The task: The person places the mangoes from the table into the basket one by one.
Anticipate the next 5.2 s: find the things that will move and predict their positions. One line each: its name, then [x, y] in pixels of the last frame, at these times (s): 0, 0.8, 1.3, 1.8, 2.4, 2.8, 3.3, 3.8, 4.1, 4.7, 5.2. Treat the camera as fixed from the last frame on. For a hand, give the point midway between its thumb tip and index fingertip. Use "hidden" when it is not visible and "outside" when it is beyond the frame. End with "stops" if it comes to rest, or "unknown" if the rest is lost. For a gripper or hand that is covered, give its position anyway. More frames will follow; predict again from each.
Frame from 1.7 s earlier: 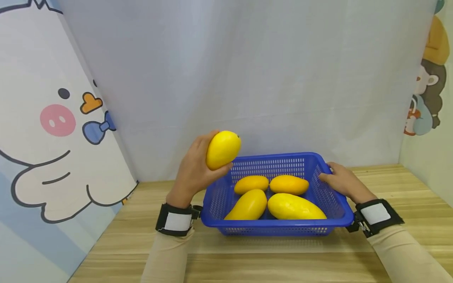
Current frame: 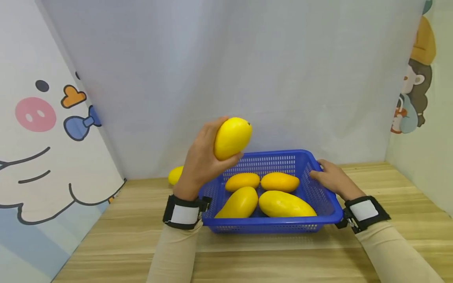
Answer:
yellow mango: [231, 138] [242, 147] [243, 148] [244, 151] [246, 154] [251, 157] [258, 159] [268, 161] [269, 161] [274, 163] [276, 171]
left hand: [231, 138] [240, 145] [241, 147] [242, 150] [243, 153] [248, 156] [255, 157] [264, 160] [265, 160] [271, 161] [271, 169]

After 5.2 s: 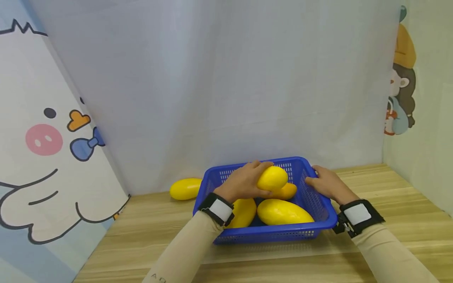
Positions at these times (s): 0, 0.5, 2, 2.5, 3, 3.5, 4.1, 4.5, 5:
yellow mango: [270, 178] [270, 184] [268, 186] [267, 187] [261, 186] stops
left hand: [267, 176] [269, 181] [269, 180] [268, 177] [255, 159] [232, 151] [226, 150] [216, 148] [199, 149]

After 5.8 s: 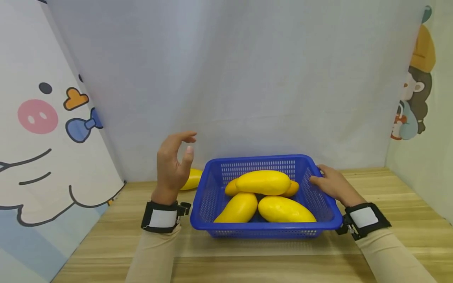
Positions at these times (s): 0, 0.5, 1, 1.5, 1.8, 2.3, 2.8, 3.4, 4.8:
left hand: [193, 141] [186, 144] [181, 144] [177, 146] [179, 145] [185, 150] [187, 151] [191, 152] [196, 154]

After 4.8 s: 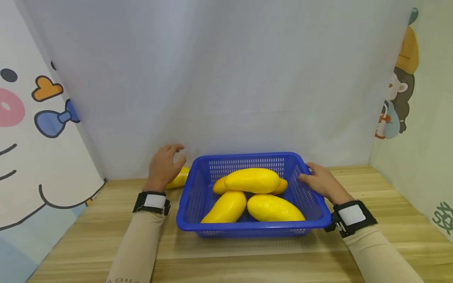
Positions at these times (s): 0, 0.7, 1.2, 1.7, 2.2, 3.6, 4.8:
yellow mango: [178, 178] [178, 178] [178, 178] [177, 180] [177, 179] [175, 148] [197, 141]
left hand: [183, 151] [183, 162] [183, 165] [184, 170] [185, 174] [177, 146] [198, 139]

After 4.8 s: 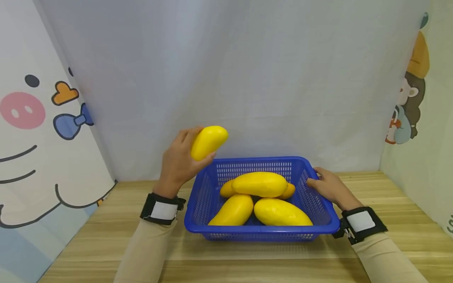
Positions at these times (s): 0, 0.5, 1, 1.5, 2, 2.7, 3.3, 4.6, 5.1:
yellow mango: [208, 142] [215, 142] [225, 142] [233, 145] [255, 150] [275, 155] [271, 170] [268, 194] [266, 200]
left hand: [207, 141] [213, 141] [223, 142] [230, 144] [251, 149] [268, 155] [268, 168] [267, 190] [266, 195]

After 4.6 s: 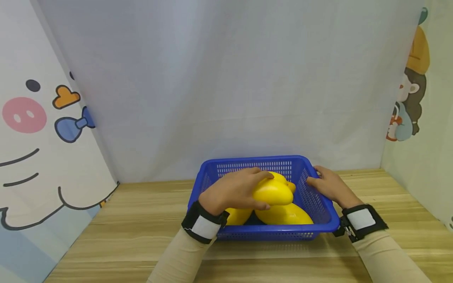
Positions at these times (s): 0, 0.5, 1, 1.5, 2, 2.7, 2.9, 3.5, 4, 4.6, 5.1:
yellow mango: [268, 193] [266, 199] [264, 203] [263, 205] [263, 207] [263, 211] [262, 212] stops
left hand: [266, 189] [265, 195] [264, 199] [265, 201] [266, 202] [265, 204] [265, 206] [264, 206] [264, 204] [254, 177] [226, 162]

